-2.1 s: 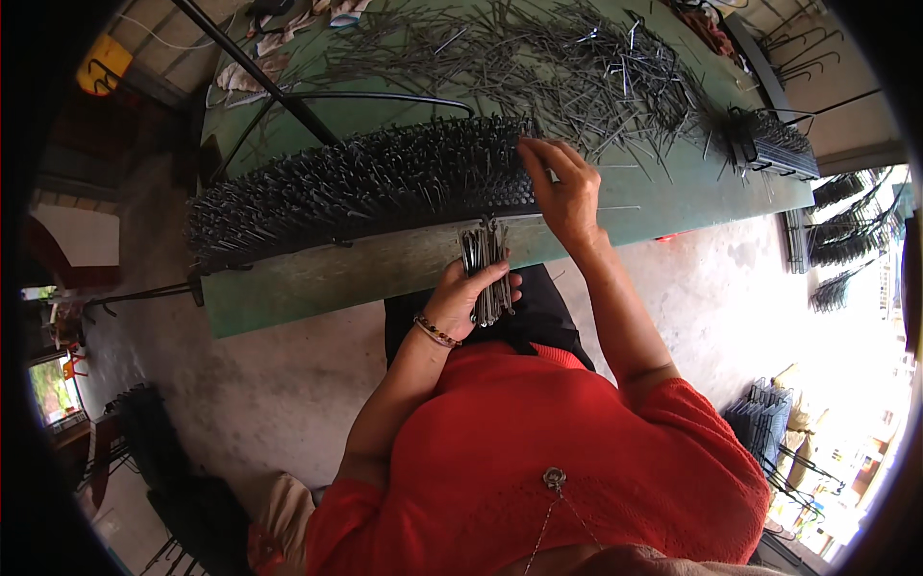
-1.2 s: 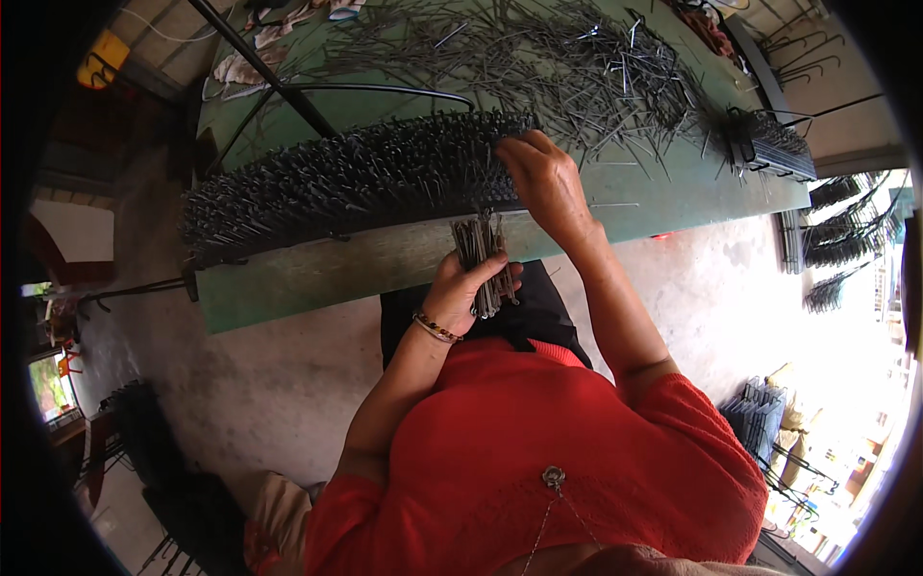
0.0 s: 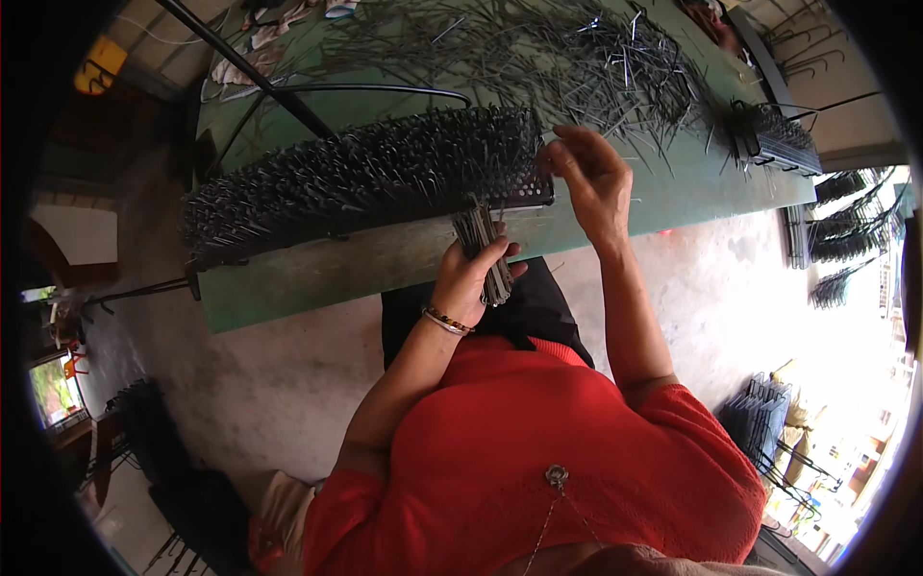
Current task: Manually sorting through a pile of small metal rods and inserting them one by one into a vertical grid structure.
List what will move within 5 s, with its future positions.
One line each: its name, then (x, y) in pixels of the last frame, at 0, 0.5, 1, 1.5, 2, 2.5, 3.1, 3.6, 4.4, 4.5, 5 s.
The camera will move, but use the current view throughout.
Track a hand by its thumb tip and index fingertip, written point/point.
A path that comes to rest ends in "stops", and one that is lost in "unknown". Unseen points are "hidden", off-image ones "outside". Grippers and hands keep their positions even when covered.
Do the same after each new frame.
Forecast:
thin metal rod: (544, 156) (518, 148) hidden hidden hidden hidden hidden hidden hidden hidden hidden
thin metal rod: hidden hidden (501, 226) (540, 148) (522, 151) (516, 160) hidden hidden hidden hidden hidden
thin metal rod: hidden hidden hidden hidden hidden hidden (527, 216) (545, 144) hidden hidden hidden
thin metal rod: hidden hidden hidden hidden hidden hidden hidden hidden hidden (505, 227) (523, 220)
right hand: (556, 148)/(554, 134) (528, 151)/(531, 135) (506, 206)/(508, 198) (554, 140)/(556, 125) (531, 152)/(532, 140) (524, 163)/(524, 152) (536, 171)/(534, 163) (553, 137)/(559, 124) (529, 163)/(533, 151) (509, 204)/(514, 196) (525, 184)/(526, 191)

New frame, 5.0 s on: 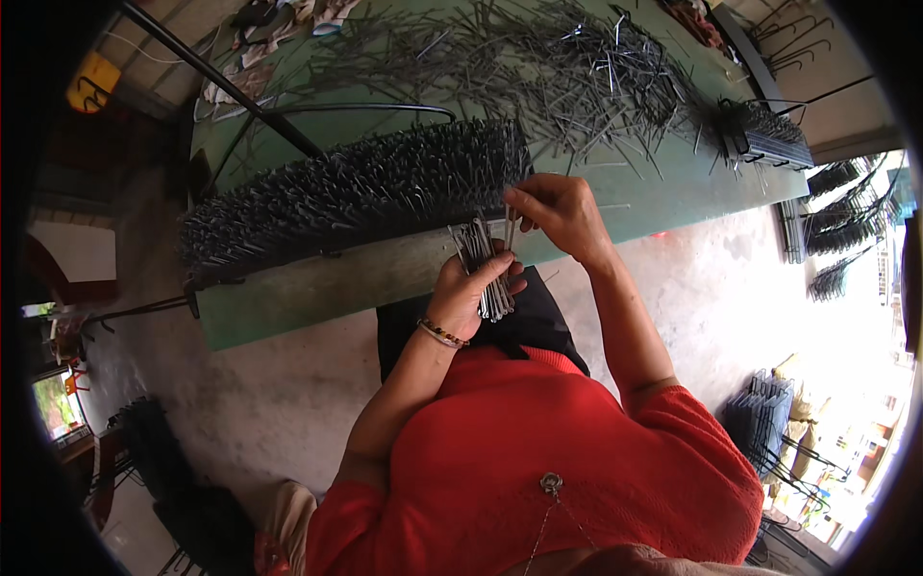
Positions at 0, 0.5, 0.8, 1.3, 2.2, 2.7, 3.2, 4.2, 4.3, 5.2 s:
bundle of small metal rods: (485, 269) (484, 276) (481, 276) (478, 276) (484, 273) (486, 275) (483, 275) (479, 275) (476, 277) (465, 276)
thin metal rod: (509, 230) (529, 157) (522, 156) (513, 160) hidden hidden hidden hidden hidden hidden
thin metal rod: hidden hidden hidden hidden (512, 223) (524, 153) (509, 159) hidden hidden hidden
thin metal rod: hidden hidden hidden hidden hidden hidden hidden (504, 220) (507, 178) (463, 171)
left hand: (503, 255)/(503, 247) (495, 258)/(497, 252) (495, 259)/(497, 254) (493, 259)/(496, 252) (502, 258)/(505, 250) (497, 264)/(505, 253) (503, 267)/(506, 252) (483, 246)/(492, 251) (485, 249)/(492, 254) (478, 258)/(483, 251)
right hand: (510, 195)/(512, 202) (546, 137)/(546, 129) (537, 143)/(538, 133) (523, 157)/(524, 149) (512, 197)/(509, 184) (535, 146)/(536, 132) (520, 163)/(516, 149) (523, 171)/(518, 169) (518, 158)/(515, 152) (467, 177)/(467, 166)

